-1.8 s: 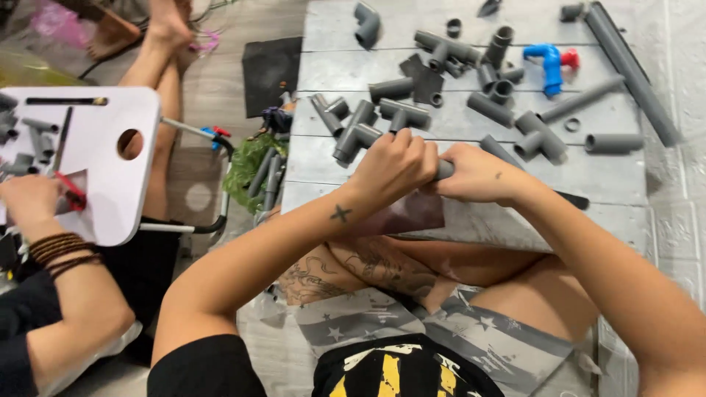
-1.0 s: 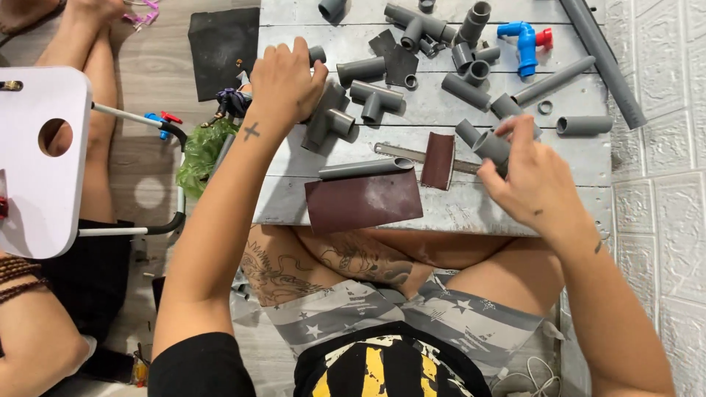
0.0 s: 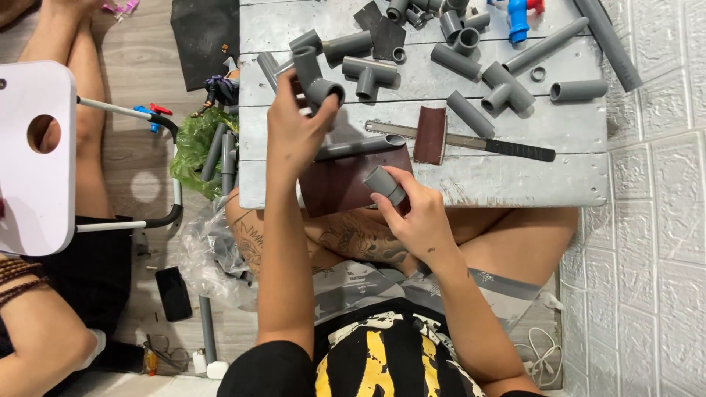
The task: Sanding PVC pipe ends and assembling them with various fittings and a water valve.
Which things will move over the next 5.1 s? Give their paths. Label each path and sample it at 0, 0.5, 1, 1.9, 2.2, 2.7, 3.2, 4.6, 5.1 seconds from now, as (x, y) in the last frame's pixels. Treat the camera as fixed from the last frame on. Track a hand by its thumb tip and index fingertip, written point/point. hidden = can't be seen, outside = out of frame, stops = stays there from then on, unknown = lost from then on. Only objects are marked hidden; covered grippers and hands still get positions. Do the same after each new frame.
grey PVC tee fitting: (313, 79) (341, 193) (356, 211) (348, 250) (338, 233) (327, 196) (333, 199) (373, 252) (382, 242)
grey threaded PVC adapter: (385, 185) (404, 196) (391, 204) (376, 232) (383, 220) (388, 203) (387, 202) (414, 230) (412, 228)
left hand: (340, 97)/(307, 74) (315, 201)/(302, 123) (350, 165)/(336, 139) (310, 151)/(327, 187) (314, 157)/(327, 177) (267, 174)/(281, 167) (358, 202)/(358, 177) (391, 250)/(398, 220) (391, 245)/(401, 216)
right hand: (376, 195)/(382, 171) (389, 204)/(398, 171) (386, 208)/(399, 194) (360, 248)/(360, 240) (368, 237)/(369, 205) (379, 210)/(377, 190) (377, 220)/(372, 171) (407, 218)/(424, 211) (424, 241)/(424, 221)

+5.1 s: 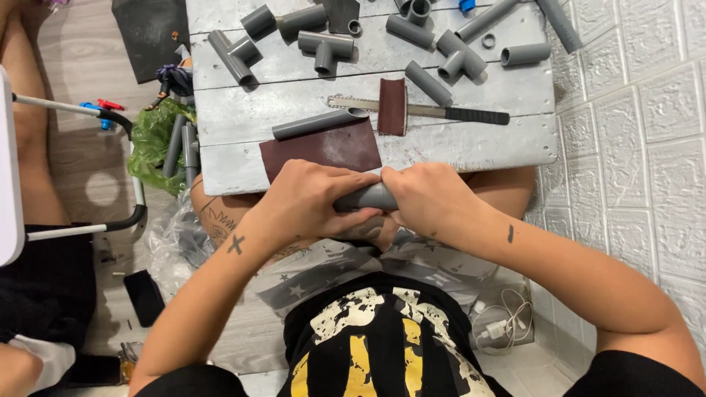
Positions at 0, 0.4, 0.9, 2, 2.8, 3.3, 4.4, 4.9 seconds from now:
grey PVC tee fitting: (357, 197) (349, 120) (323, 11) (314, 22) (311, 29) (302, 21) (300, 31) (301, 49)
grey threaded PVC adapter: (387, 194) (381, 111) outside (349, 1) (351, 15) (338, 5) (339, 16) (342, 37)
blue tap with red handle: (468, 6) (468, 6) outside outside (405, 0) outside outside (392, 12)
left hand: (368, 208)/(375, 178) (354, 135)/(350, 110) (328, 33)/outside (320, 36)/(327, 1) (322, 42)/(326, 6) (311, 37)/outside (312, 42)/(318, 11) (318, 54)/(320, 32)
right hand: (401, 205)/(398, 185) (374, 137)/(367, 85) outside outside (394, 4)/outside outside outside outside

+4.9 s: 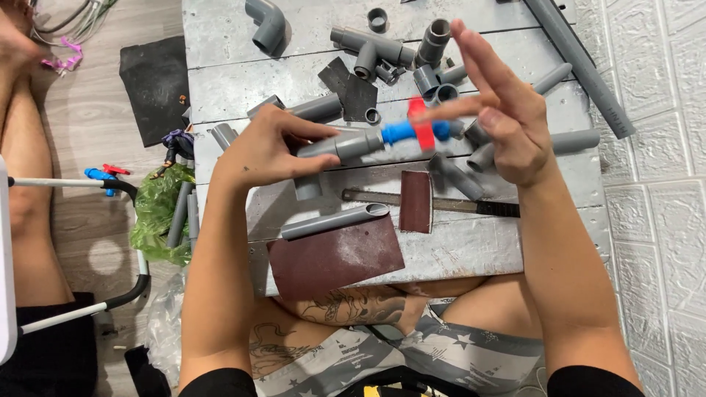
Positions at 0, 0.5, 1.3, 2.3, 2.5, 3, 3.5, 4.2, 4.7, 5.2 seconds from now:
grey PVC tee fitting: (314, 156) (302, 164) (301, 153) (304, 170) (305, 162) (308, 179) (293, 184) (283, 172) (277, 169) (290, 170)
grey threaded PVC adapter: (361, 142) (355, 146) (344, 134) (352, 162) (346, 147) (357, 173) (347, 180) (339, 160) (331, 156) (345, 158)
blue tap with red handle: (418, 129) (421, 125) (403, 112) (406, 157) (404, 123) (412, 169) (408, 177) (388, 149) (386, 144) (395, 148)
left hand: (334, 163)/(336, 134) (324, 169)/(339, 143) (325, 158)/(337, 131) (328, 176)/(341, 155) (319, 161)/(337, 144) (332, 185)/(344, 168) (316, 187)/(336, 174) (316, 173)/(322, 162) (302, 161)/(316, 151) (320, 169)/(333, 155)
right hand: (480, 123)/(473, 34) (468, 132)/(466, 106) (455, 155)/(413, 149) (476, 156)/(418, 148) (462, 148)/(429, 146) (454, 145)/(395, 115) (457, 128)/(410, 113) (445, 162)/(385, 136) (449, 171)/(400, 187) (395, 173)/(382, 121)

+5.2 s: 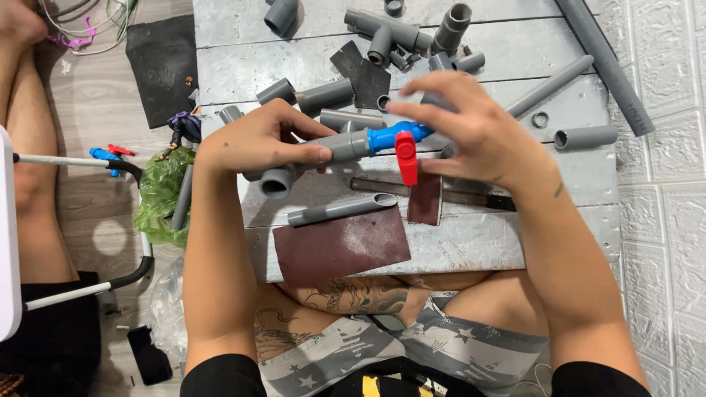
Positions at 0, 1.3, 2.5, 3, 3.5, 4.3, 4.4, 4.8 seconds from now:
grey PVC tee fitting: (293, 158) (334, 144) (354, 140) (324, 126) (329, 113) (360, 132) (366, 137) (399, 215)
grey threaded PVC adapter: (351, 146) (387, 133) (379, 137) (404, 109) (398, 42) (406, 77) stops
blue tap with red handle: (403, 137) (437, 118) (419, 132) (463, 103) (447, 84) (428, 122) stops
small grey pipe stub: hidden hidden hidden (354, 122) (353, 105) (395, 120) (392, 126) (422, 215)
left hand: (324, 157)/(338, 143) (354, 148)/(340, 137) (363, 150)/(362, 116) (349, 136)/(311, 126) (348, 122)/(329, 101) (362, 147)/(369, 109) (363, 150)/(369, 110) (398, 228)/(395, 197)
right hand: (403, 163)/(390, 108) (416, 125)/(414, 117) (390, 128)/(404, 130) (431, 96)/(435, 95) (425, 105)/(443, 65) (399, 143)/(401, 113) (399, 145)/(409, 122) (400, 239)/(370, 185)

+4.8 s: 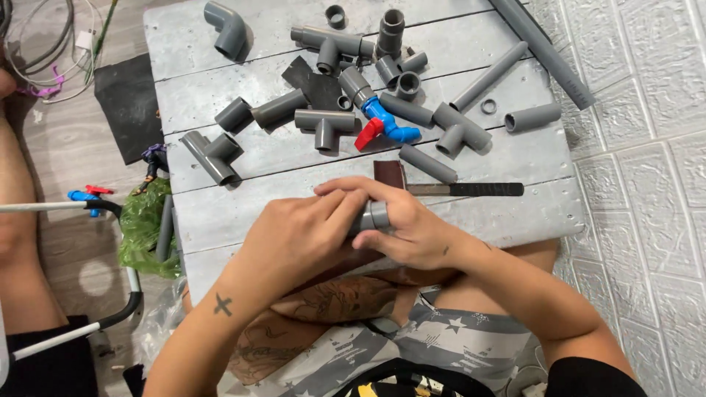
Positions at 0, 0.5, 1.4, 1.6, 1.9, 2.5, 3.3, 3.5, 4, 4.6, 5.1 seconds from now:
grey PVC tee fitting: (360, 218) (369, 240) (349, 216) (340, 228) (320, 218) (281, 204) (273, 201) (279, 201) (315, 199) (330, 171) (325, 164)
small grey pipe stub: (378, 215) (391, 237) (367, 211) (358, 225) (343, 212) (288, 191) (282, 191) (288, 189) (334, 192) hidden hidden
left hand: (361, 231)/(353, 201) (346, 232)/(358, 223) (332, 203)/(332, 201) (324, 210)/(325, 209) (340, 232)/(328, 196) (310, 215)/(299, 188) (302, 208)/(293, 185) (308, 207)/(297, 183) (330, 214)/(320, 175) (335, 189)/(319, 160) (328, 173)/(317, 159)
right hand: (353, 240)/(323, 192) (383, 243)/(343, 239) (359, 231)/(344, 236) (355, 247)/(359, 239) (460, 242)/(417, 244) (459, 233)/(420, 242) (440, 124)/(399, 116) (457, 101)/(436, 152) (324, 211)/(335, 162) (331, 144)/(361, 167) (328, 142)/(361, 161)

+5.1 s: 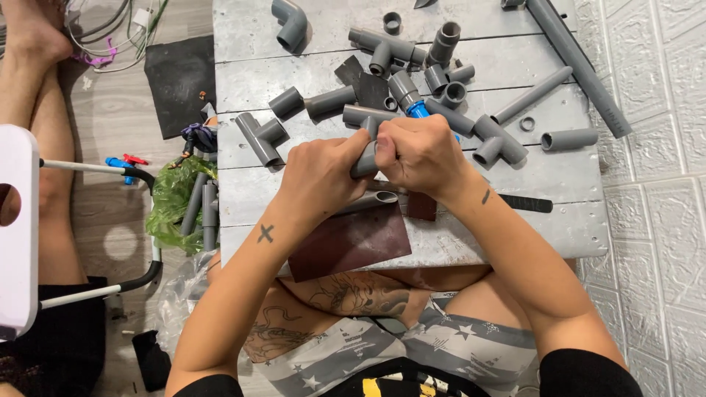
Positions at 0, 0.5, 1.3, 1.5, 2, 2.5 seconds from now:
grey PVC tee fitting: (365, 158) (362, 97) (336, 126) (361, 132) (360, 134) (355, 139)
small grey pipe stub: hidden hidden (497, 71) (505, 96) stops
short grey PVC pipe: (569, 139) (569, 139) (569, 139) (569, 139) (587, 136) (393, 135)
left hand: (366, 167)/(359, 151) (330, 91)/(331, 83) (343, 132)/(340, 114) (361, 141)/(361, 122) (360, 144)/(364, 117) (355, 142)/(350, 128)
right hand: (379, 133)/(404, 157) (374, 56)/(392, 101) (508, 39)/(528, 60) (496, 79)/(537, 70) (594, 153)/(590, 130) (413, 144)/(399, 110)

